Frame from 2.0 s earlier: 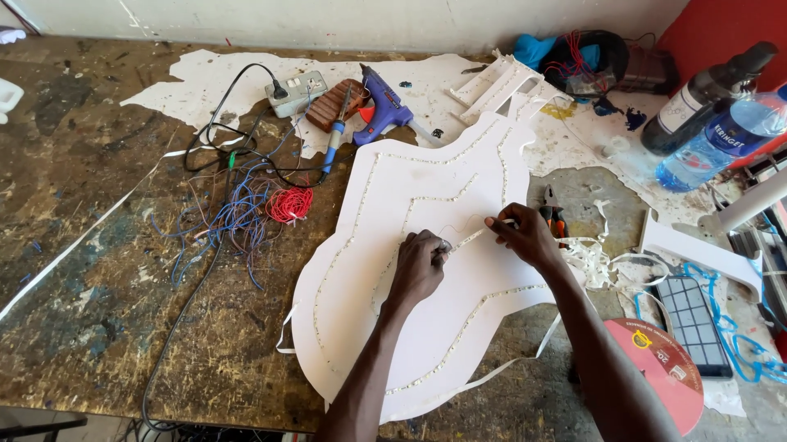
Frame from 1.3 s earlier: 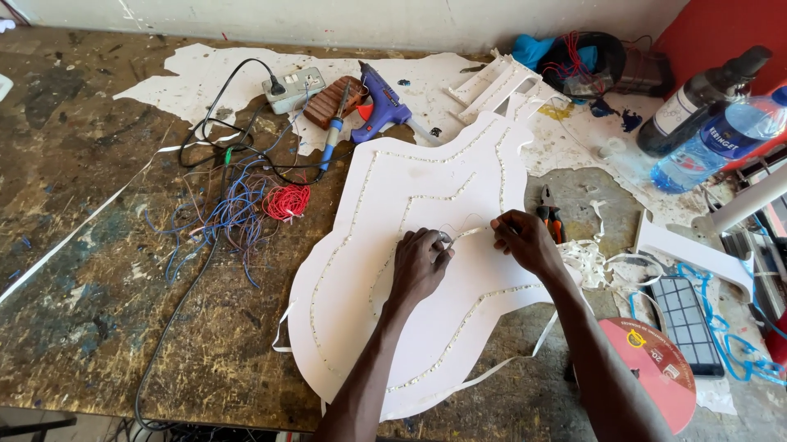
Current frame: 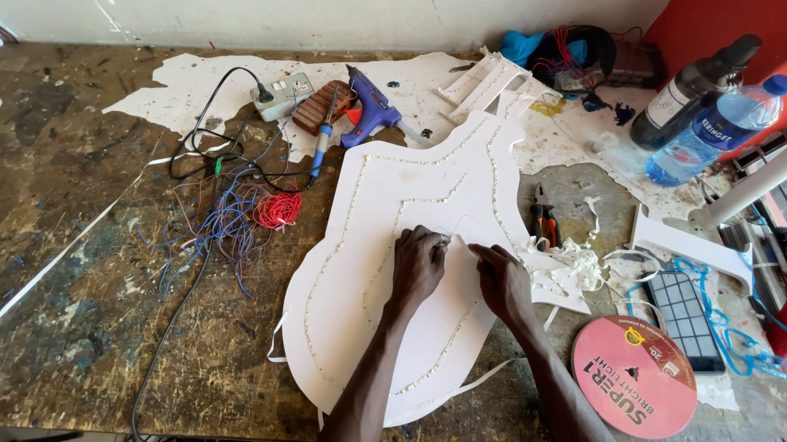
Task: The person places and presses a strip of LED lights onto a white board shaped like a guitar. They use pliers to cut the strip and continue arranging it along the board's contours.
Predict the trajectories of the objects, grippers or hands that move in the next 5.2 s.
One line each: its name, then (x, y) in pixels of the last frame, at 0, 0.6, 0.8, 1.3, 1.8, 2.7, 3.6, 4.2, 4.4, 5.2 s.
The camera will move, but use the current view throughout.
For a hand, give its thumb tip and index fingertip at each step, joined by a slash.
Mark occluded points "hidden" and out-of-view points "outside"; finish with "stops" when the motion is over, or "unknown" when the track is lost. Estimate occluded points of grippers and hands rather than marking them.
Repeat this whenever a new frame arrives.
orange and black pliers: (544, 217) (544, 217) (544, 217) (544, 217) (544, 217) (544, 217) (542, 209) (523, 264) (516, 275) (494, 254)
left hand: (443, 250)/(446, 246) (443, 251)/(446, 250) (443, 251)/(446, 251) (459, 242)/(445, 246) (458, 241)/(445, 241) (478, 265)/(476, 263) (476, 263)/(478, 259) (477, 255)/(475, 256) (474, 253)/(472, 254) (475, 244)/(474, 247)
right hand: (484, 261)/(469, 249) (486, 263)/(468, 254) (487, 264)/(468, 256) (484, 269)/(467, 260) (490, 271)/(480, 248) (504, 276)/(499, 272) (531, 209)/(551, 204) (526, 285)/(517, 253) (523, 303)/(517, 275) (502, 276)/(500, 251)

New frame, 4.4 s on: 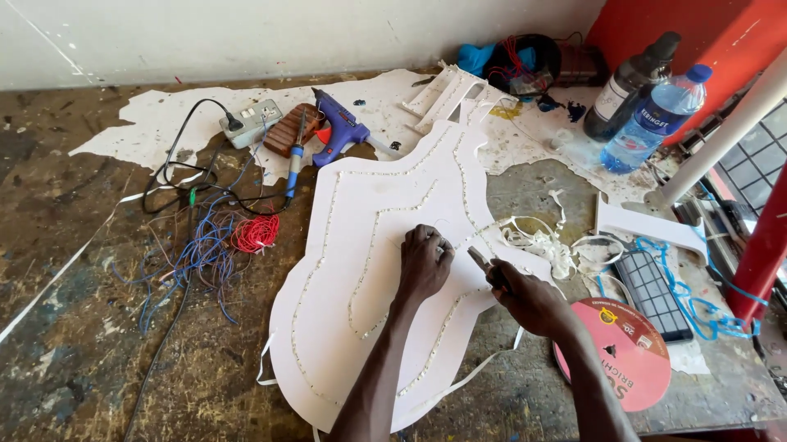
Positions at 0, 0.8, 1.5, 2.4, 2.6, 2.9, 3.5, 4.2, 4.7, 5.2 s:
orange and black pliers: (491, 270) (469, 253) (468, 252) (508, 227) (511, 230) (535, 241) stops
loose white LED strip: (541, 243) (537, 240) (534, 243) (552, 211) (555, 208) (555, 220) stops
left hand: (450, 254)/(447, 255) (449, 244)/(448, 248) (447, 246)/(447, 249) (447, 248)/(452, 250) (447, 251)/(454, 247) (444, 252)/(450, 247) (448, 257)/(453, 255) (447, 258)/(442, 233) (434, 268)/(424, 245) (444, 284)/(425, 253)
right hand: (500, 296)/(492, 269) (477, 272)/(473, 249) (472, 270)/(467, 251) (501, 234)/(507, 216) (510, 225)/(518, 211) (453, 250)/(455, 244) (458, 257)/(456, 241) (462, 251)/(460, 239) (474, 271)/(452, 254) (491, 266)/(489, 239)

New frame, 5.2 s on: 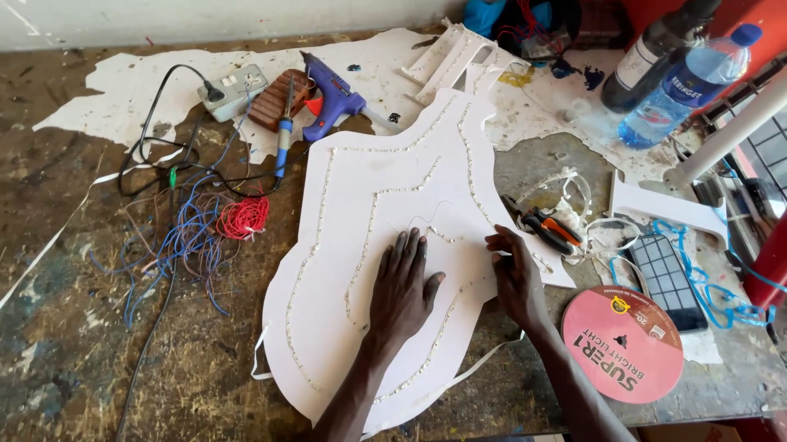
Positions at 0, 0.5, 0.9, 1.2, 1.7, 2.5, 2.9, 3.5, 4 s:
white guitar-shaped board: (396, 252) (396, 252) (396, 252) (396, 252) (396, 252) (396, 252) (404, 254) (415, 257) (425, 262)
orange and black pliers: (545, 226) (545, 226) (545, 226) (545, 226) (545, 226) (581, 209) (612, 225) stops
loose white LED strip: (567, 204) (567, 204) (567, 204) (567, 204) (567, 204) (610, 203) (635, 233) stops
left hand: (447, 277)/(426, 242) (450, 306)/(426, 258) (423, 306)/(410, 263) (405, 329)/(398, 291) (414, 318)/(404, 292) (404, 316)/(385, 279) (314, 326)/(282, 303) (272, 351)/(264, 324) (312, 334)/(316, 310)
right hand: (497, 257)/(496, 227) (489, 266)/(457, 238) (486, 269)/(452, 238) (487, 266)/(456, 233) (481, 280)/(463, 251) (585, 235)/(585, 212) (514, 287)/(526, 236) (526, 288)/(531, 262) (541, 293)/(567, 271)

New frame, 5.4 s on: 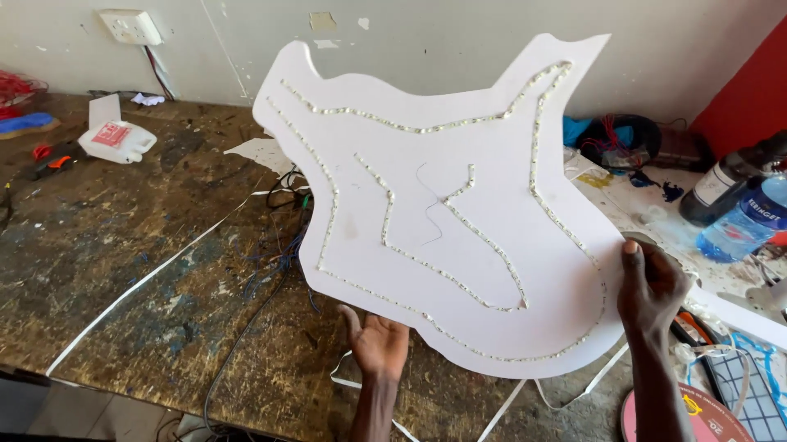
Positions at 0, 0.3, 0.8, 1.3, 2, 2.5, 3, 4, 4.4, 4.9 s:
white guitar-shaped board: (449, 215) (432, 208) (434, 205) (432, 207) (433, 210) (436, 211) (434, 213) (461, 241) (477, 254) (495, 290)
left hand: (340, 308)/(363, 339) (349, 314)/(356, 302) (349, 314)/(372, 325) (352, 315)/(373, 323) (353, 318)/(374, 328) (355, 319)/(377, 297) (355, 318)/(374, 293) (406, 324)/(410, 304) (412, 331)/(418, 311) (424, 342)/(420, 320)
right hand: (630, 244)/(625, 239) (620, 300)/(610, 301) (593, 293)/(575, 283) (598, 297)/(571, 284) (605, 303)/(580, 286) (610, 308)/(584, 308) (605, 307)/(582, 295) (618, 326)/(606, 345) (612, 325)/(639, 313) (554, 345)/(562, 322)

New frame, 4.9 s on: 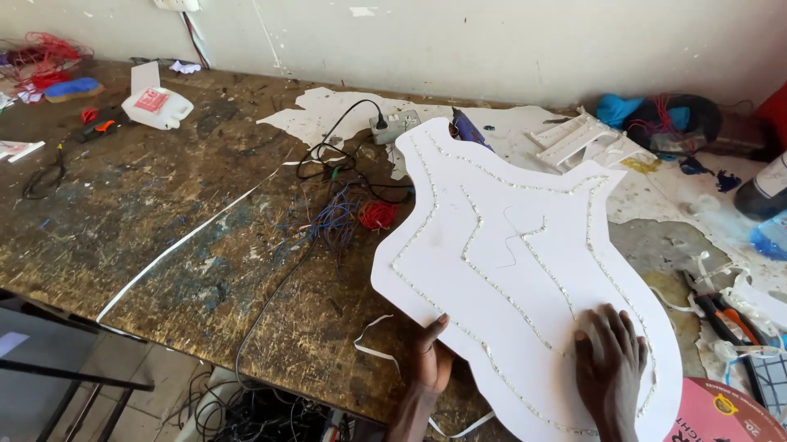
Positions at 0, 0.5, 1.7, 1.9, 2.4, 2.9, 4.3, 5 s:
white guitar-shaped board: (523, 276) (500, 293) (539, 323) (568, 321) (529, 296) (518, 291) (511, 276) (511, 276)
left hand: (446, 323)/(443, 301) (442, 339)/(427, 312) (462, 374)/(443, 345) (487, 369)/(476, 343) (441, 329)/(438, 313) (444, 335)/(418, 301) (461, 307)/(446, 277) (460, 305)/(445, 275)
right hand: (581, 336)/(591, 313) (572, 340)/(575, 318) (614, 378)/(611, 346) (650, 385)/(649, 352) (554, 369)/(555, 334) (536, 357)/(543, 324) (518, 334)/(527, 303) (515, 326)/(525, 298)

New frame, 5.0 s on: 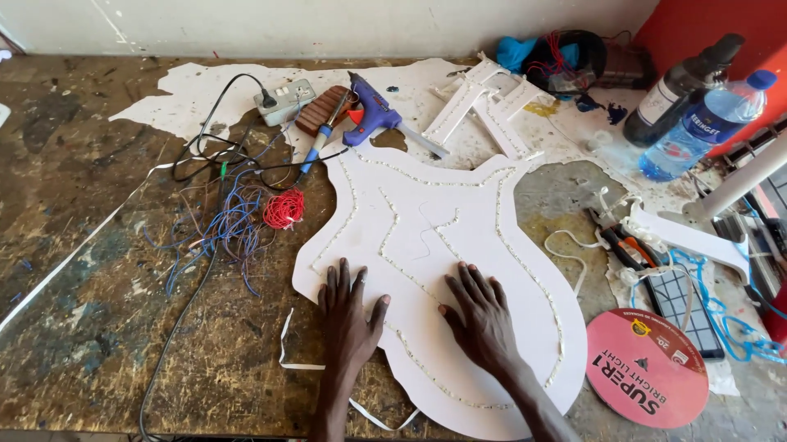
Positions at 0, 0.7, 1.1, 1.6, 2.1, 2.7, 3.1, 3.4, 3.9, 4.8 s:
left hand: (386, 297)/(364, 267) (486, 247)/(470, 222) (488, 204)/(478, 182) (488, 201)/(478, 182) (487, 202)/(475, 189) (496, 197)/(486, 178) (495, 197)/(491, 177) (494, 198)/(492, 180) (494, 206)/(491, 186) (501, 262)/(502, 244)
right hand: (444, 306)/(450, 274) (493, 251)/(498, 233) (496, 251)/(498, 231) (498, 247)/(499, 230) (495, 249)/(497, 238) (518, 187)/(507, 167) (515, 190)/(502, 182) (511, 199)/(500, 173) (500, 197)/(501, 171) (509, 262)/(501, 245)

